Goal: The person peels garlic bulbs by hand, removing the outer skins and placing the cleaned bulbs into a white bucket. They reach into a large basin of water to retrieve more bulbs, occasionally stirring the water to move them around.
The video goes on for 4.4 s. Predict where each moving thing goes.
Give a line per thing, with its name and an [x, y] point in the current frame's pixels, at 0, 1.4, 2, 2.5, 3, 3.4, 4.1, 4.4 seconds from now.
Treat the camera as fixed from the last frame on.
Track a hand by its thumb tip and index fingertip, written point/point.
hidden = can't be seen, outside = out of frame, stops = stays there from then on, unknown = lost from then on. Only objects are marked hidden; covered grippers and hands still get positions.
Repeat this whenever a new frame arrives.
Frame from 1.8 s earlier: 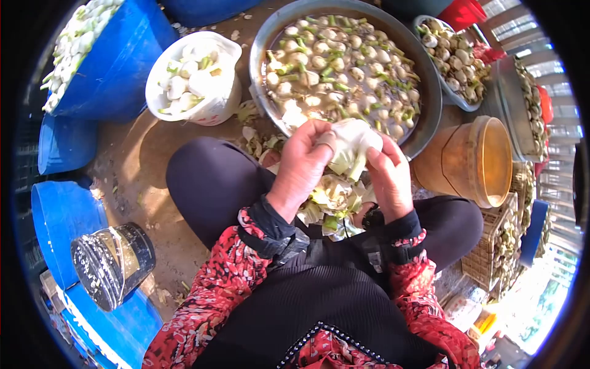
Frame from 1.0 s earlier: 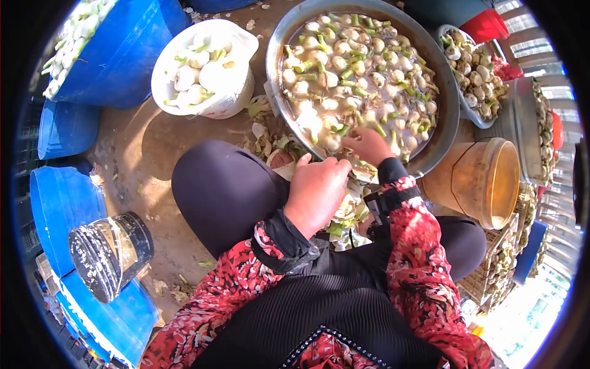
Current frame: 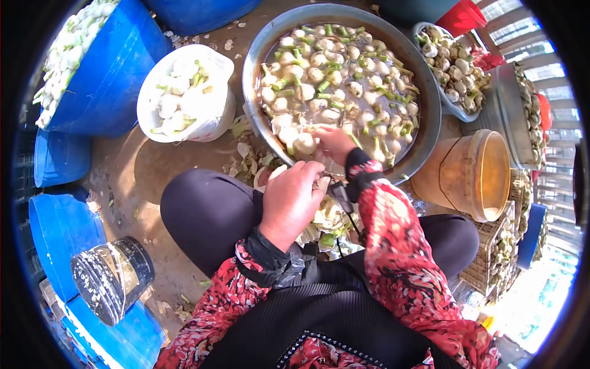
garlic bulb with green stem: [306, 144] [360, 177] [381, 184] [359, 191] [352, 190] [362, 179] [221, 64] hidden
left hand: [320, 183]/[319, 170] [332, 179]/[340, 167] [306, 160]/[302, 140] [337, 194]/[344, 176] [330, 189]/[341, 172] [328, 175]/[331, 161] [318, 206]/[319, 192] [312, 196]/[316, 189]
right hand: [312, 133]/[307, 132] [365, 181]/[367, 157] [405, 181]/[376, 156] [382, 181]/[357, 161] [352, 200]/[362, 182] [355, 189]/[368, 164] [303, 87]/[303, 84] [307, 130]/[317, 120]

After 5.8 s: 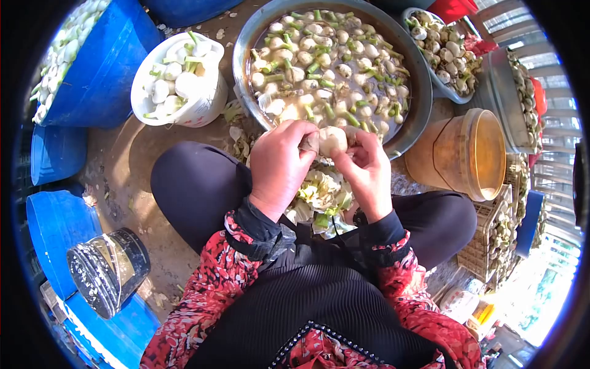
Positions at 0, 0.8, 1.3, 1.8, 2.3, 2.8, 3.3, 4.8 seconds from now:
garlic bulb with green stem: hidden hidden hidden hidden [317, 121] [333, 147] [333, 145] [344, 150]
left hand: [313, 137]/[309, 131] [313, 132]/[310, 123] [304, 174]/[315, 165] [310, 155]/[308, 151] [300, 131]/[301, 115] [314, 144]/[315, 135] [315, 136]/[315, 135] [325, 151]/[323, 141]
right hand: [335, 154]/[344, 131] [344, 132]/[343, 131] [330, 112]/[334, 100] [290, 132]/[307, 126] [323, 129]/[325, 107] [336, 150]/[338, 132] [336, 151]/[339, 129] [351, 161]/[348, 132]

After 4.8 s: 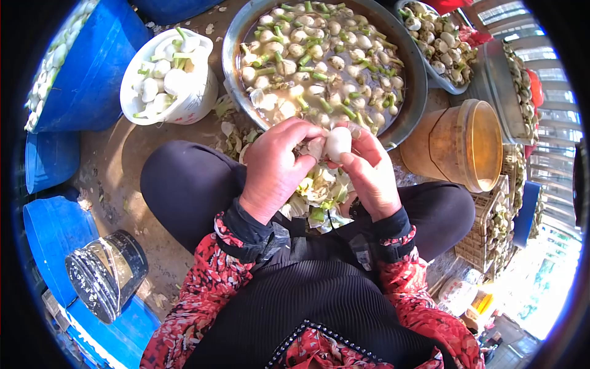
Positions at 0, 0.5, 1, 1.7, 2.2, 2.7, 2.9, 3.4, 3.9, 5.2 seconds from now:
garlic bulb with green stem: [338, 144] [332, 149] [348, 134] [336, 142] [318, 115] hidden hidden hidden hidden hidden
garlic bulb with green stem: hidden hidden hidden hidden hidden [310, 92] [315, 94] [302, 113] [326, 131] [349, 134]
left hand: [319, 145]/[316, 135] [310, 142]/[306, 133] [305, 127]/[304, 122] [309, 147]/[320, 131] [310, 188]/[307, 183] [301, 174]/[314, 163] [295, 174]/[307, 163] [309, 136]/[293, 98] [304, 134]/[305, 122] [295, 125]/[296, 118]
right hand: [346, 155]/[341, 125] [327, 159]/[337, 129] [363, 136]/[350, 119] [331, 154]/[336, 132] [322, 108]/[323, 110] [316, 108]/[318, 95] [302, 108]/[310, 101] [327, 120]/[325, 115] [335, 146]/[339, 116] [347, 140]/[344, 115]

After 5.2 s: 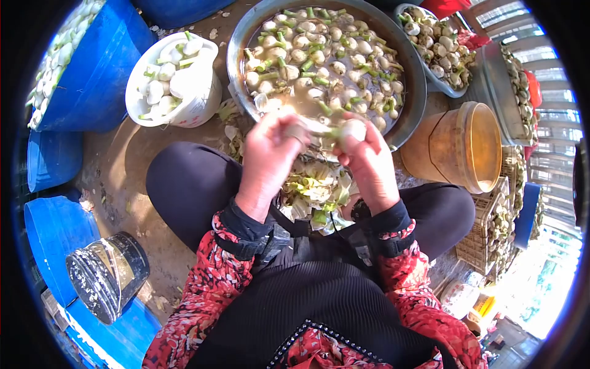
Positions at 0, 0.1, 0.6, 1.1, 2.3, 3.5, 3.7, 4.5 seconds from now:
garlic bulb with green stem: [351, 135] [363, 134] [331, 152] [336, 145] hidden hidden hidden hidden
garlic bulb with green stem: hidden hidden hidden hidden [312, 99] [335, 139] [335, 141] [333, 143]
left hand: [299, 127]/[300, 120] [290, 117]/[284, 99] [307, 151]/[314, 134] [308, 143]/[309, 129] [305, 162]/[306, 147] [316, 135]/[315, 128] [314, 137]/[314, 130] [309, 139]/[309, 136]
right hand: [349, 141]/[346, 117] [364, 136]/[357, 115] [332, 170]/[331, 128] [337, 155]/[343, 120] [307, 115]/[306, 102] [337, 151]/[350, 120] [332, 155]/[343, 123] [333, 160]/[339, 125]

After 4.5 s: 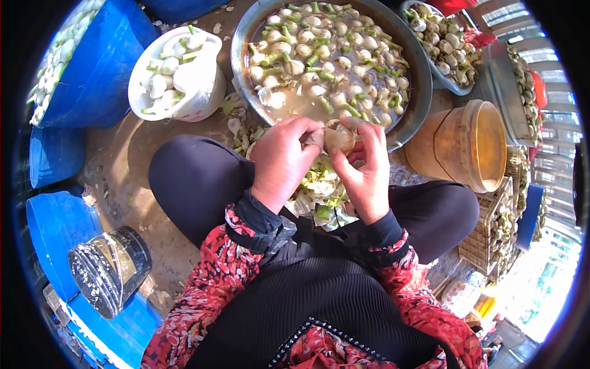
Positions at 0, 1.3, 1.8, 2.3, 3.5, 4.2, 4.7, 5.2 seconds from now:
garlic bulb with green stem: [338, 138] [349, 156] [352, 147] [354, 142] hidden hidden [204, 154] [151, 82]
left hand: [314, 134]/[314, 130] [330, 147]/[332, 136] [322, 129]/[324, 122] [285, 109]/[299, 101] [198, 153]/[201, 144] [225, 157]/[224, 146] [206, 158]/[206, 147] [158, 84]/[158, 69]
right hand: [338, 155]/[345, 120] [348, 179]/[347, 126] [345, 158]/[358, 134] [365, 147]/[358, 132] [317, 127]/[322, 118] [319, 119]/[325, 112] [293, 73]/[292, 60] [279, 81]/[276, 70]

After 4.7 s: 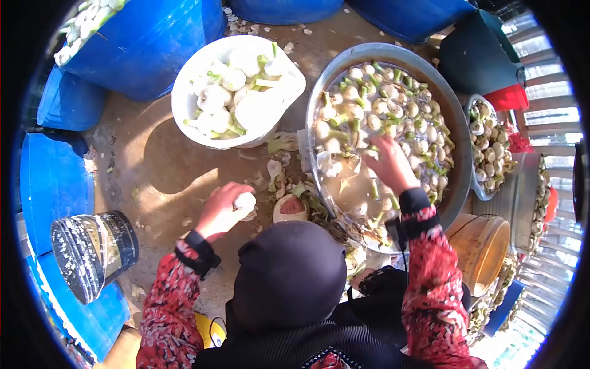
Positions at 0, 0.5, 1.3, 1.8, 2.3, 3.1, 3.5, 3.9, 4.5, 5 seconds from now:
garlic bulb with green stem: [244, 202] [217, 106] hidden hidden hidden hidden hidden hidden hidden hidden
garlic bulb: hidden hidden hidden hidden hidden hidden hidden hidden [432, 207] [435, 272]
left hand: [246, 207]/[249, 194] [227, 114]/[230, 91] [388, 82]/[373, 58] [399, 124]/[386, 115] [392, 172]/[394, 158] [404, 111]/[397, 104] [400, 166]/[393, 160] [398, 202]/[398, 189] [439, 271]/[451, 256] [428, 279]/[431, 249]
right hand: [367, 157]/[370, 140] [339, 145]/[339, 128] [435, 111]/[443, 104] [412, 131]/[407, 131] [426, 208]/[417, 190] [399, 119]/[391, 117] [410, 170]/[401, 176] [434, 185]/[432, 173] [432, 198]/[435, 186] [441, 285]/[448, 254]

